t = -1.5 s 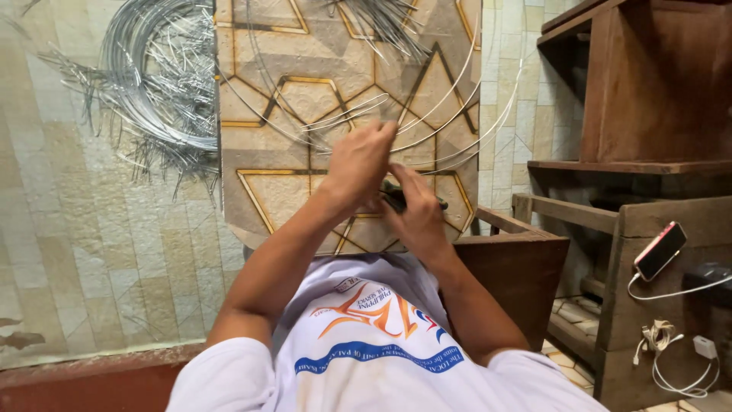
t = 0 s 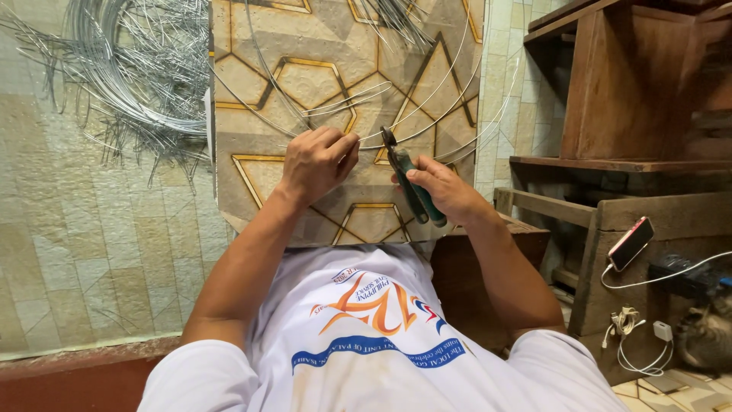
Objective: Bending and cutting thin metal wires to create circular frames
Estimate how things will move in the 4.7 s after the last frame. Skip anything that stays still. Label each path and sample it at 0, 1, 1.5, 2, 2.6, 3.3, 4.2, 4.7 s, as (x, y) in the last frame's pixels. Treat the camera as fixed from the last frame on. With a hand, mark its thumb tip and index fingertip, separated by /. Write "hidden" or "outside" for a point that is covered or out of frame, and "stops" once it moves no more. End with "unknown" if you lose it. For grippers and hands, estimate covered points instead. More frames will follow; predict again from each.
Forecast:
green-handled cutting pliers: (408, 177) (404, 175) (402, 164) (407, 168) (405, 172) (406, 172) (381, 212) (387, 212)
left hand: (358, 143)/(356, 141) (358, 147)/(356, 144) (363, 150)/(362, 147) (386, 156)/(381, 128) (412, 134)/(407, 136) (413, 132)/(407, 135) (384, 150)/(381, 150) (395, 160)/(383, 150)
right hand: (405, 169)/(404, 176) (402, 175)/(402, 177) (401, 175)/(402, 179) (388, 196)/(408, 185) (391, 188)/(407, 186) (392, 185)/(409, 187) (389, 227)/(395, 200) (433, 113)/(431, 118)

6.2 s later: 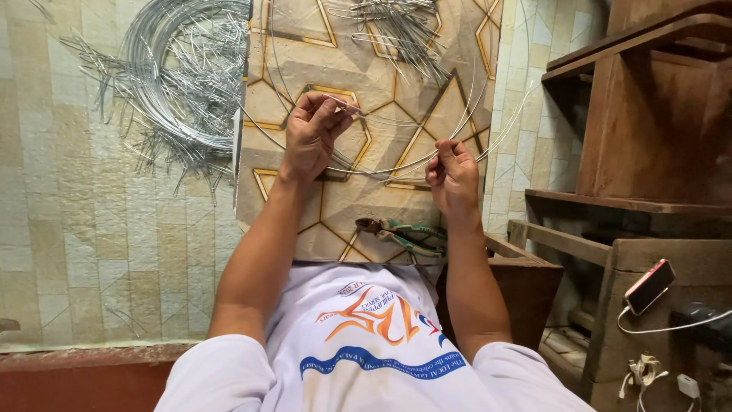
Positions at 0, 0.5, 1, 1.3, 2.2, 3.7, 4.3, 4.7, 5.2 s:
long looped silver wire: (395, 168) (391, 165) (390, 151) (389, 134) (390, 138) (382, 142) (369, 137) (365, 142) (365, 142)
short bent wire pieces: (357, 113) (362, 120) (368, 123) (370, 122) (384, 139) (346, 128) (341, 121) stops
left hand: (332, 101)/(330, 99) (330, 105)/(330, 102) (332, 106)/(332, 103) (330, 106)/(328, 101) (358, 134)/(355, 123) (305, 107)/(309, 98) (309, 102)/(313, 95) (316, 104)/(321, 95) (313, 105)/(319, 93)
right hand: (445, 141)/(441, 144) (441, 126)/(436, 129) (436, 124)/(431, 128) (443, 122)/(433, 123) (431, 122)/(427, 117) (377, 173)/(385, 174) (378, 152)/(390, 124) (382, 157)/(379, 147) (386, 152)/(379, 148)

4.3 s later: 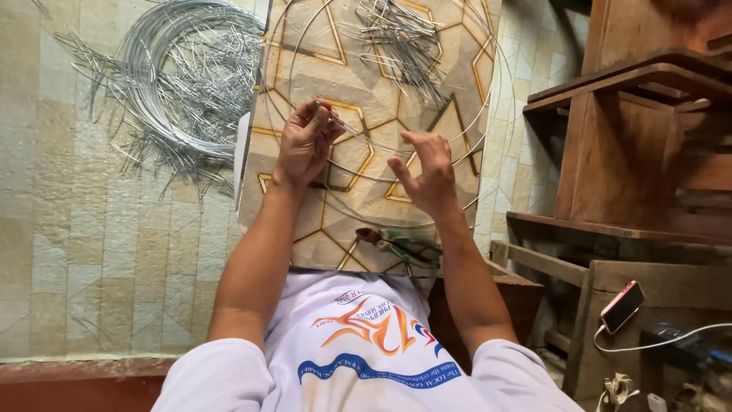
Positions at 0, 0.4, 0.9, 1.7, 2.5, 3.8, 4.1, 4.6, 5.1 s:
left hand: (322, 111)/(327, 104) (330, 113)/(335, 104) (328, 113)/(334, 102) (326, 112)/(330, 102) (378, 155)/(378, 141) (378, 158)/(381, 152) stops
right hand: (388, 161)/(401, 135) (391, 166)/(388, 157) (394, 162)/(387, 158) (393, 156)/(389, 156) (383, 154)/(383, 153) (386, 157)/(381, 157) (389, 157)/(387, 155) stops

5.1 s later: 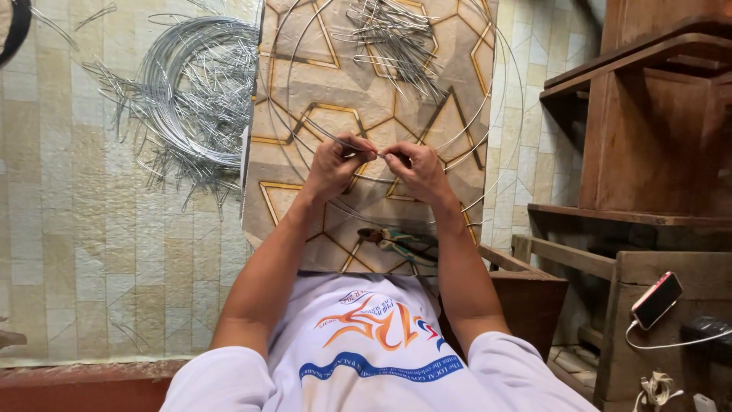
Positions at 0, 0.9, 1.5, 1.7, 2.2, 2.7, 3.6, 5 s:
long looped silver wire: (380, 154) (384, 161) (375, 168) (376, 167) (387, 162) (392, 173) stops
short bent wire pieces: (339, 140) (348, 161) (356, 120) (372, 125) (385, 120) stops
left hand: (375, 157)/(372, 149) (380, 165)/(384, 163) (343, 118)/(345, 110) (352, 141)/(357, 122) (382, 164)/(387, 161) (386, 164)/(387, 163) (390, 175)/(382, 175) (389, 175)/(384, 172)
right hand: (387, 157)/(381, 155) (384, 158)/(379, 158) (384, 164)/(380, 162) (384, 163)/(379, 162) (388, 163)/(391, 147) (377, 178)/(434, 162) (387, 162)/(438, 159) (404, 158)/(409, 160)

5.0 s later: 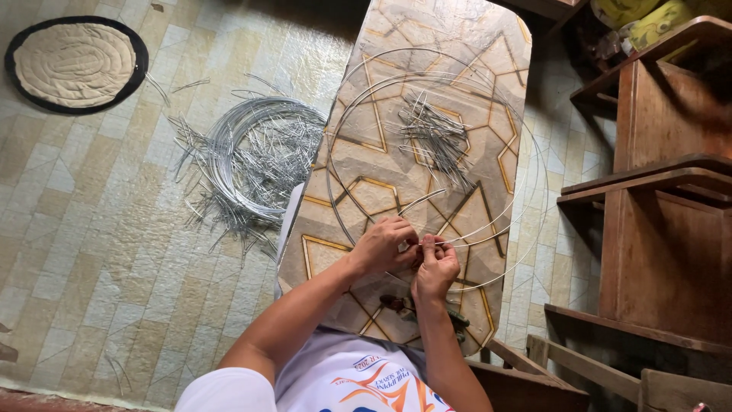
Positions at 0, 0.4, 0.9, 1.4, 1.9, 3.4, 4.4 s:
green-handled cutting pliers: (421, 314) (421, 314) (421, 314) (421, 314) (421, 314) (422, 310) (444, 289)
long looped silver wire: (421, 243) (422, 243) (420, 242) (421, 240) (447, 238) (422, 252) (425, 251)
left hand: (417, 248)/(413, 245) (418, 248)/(413, 245) (418, 247)/(412, 244) (417, 239)/(413, 238) (455, 222)/(446, 224) (412, 253)/(407, 251) (418, 248)/(414, 249)
right hand: (431, 235)/(435, 238) (431, 235)/(436, 238) (429, 234)/(434, 237) (425, 233)/(429, 236) (417, 239)/(422, 244) (421, 326)/(433, 314) (444, 277)/(444, 295)

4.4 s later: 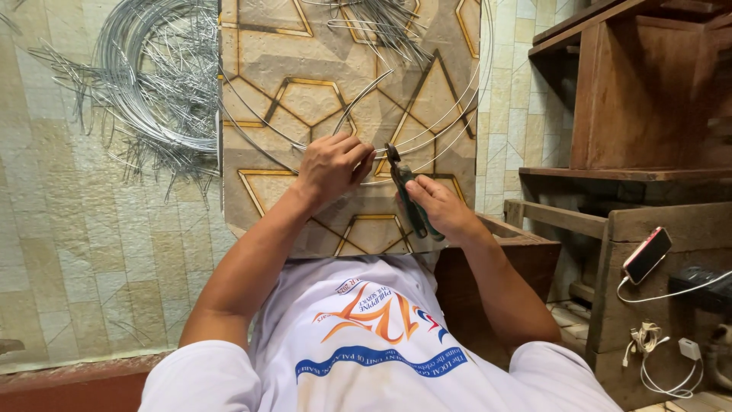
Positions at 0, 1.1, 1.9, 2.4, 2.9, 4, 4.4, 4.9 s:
green-handled cutting pliers: (409, 192) (407, 185) (418, 189) (420, 193) (422, 207) (389, 213) stops
short bent wire pieces: (359, 97) (359, 97) (359, 97) (359, 97) (359, 97) (359, 97) (390, 81) (359, 91)
left hand: (371, 154)/(367, 155) (373, 155)/(367, 158) (410, 168)/(407, 144) (419, 163)/(415, 162) (414, 168)/(407, 171) (395, 110)/(388, 107) (400, 64)/(389, 57) (369, 76)/(363, 79)
right hand: (407, 179)/(411, 199) (399, 197)/(403, 185) (398, 215)/(415, 207) (400, 207)/(418, 213) (412, 221)/(425, 212) (437, 140)/(428, 148) (437, 141)/(431, 149) (433, 137)/(427, 142)

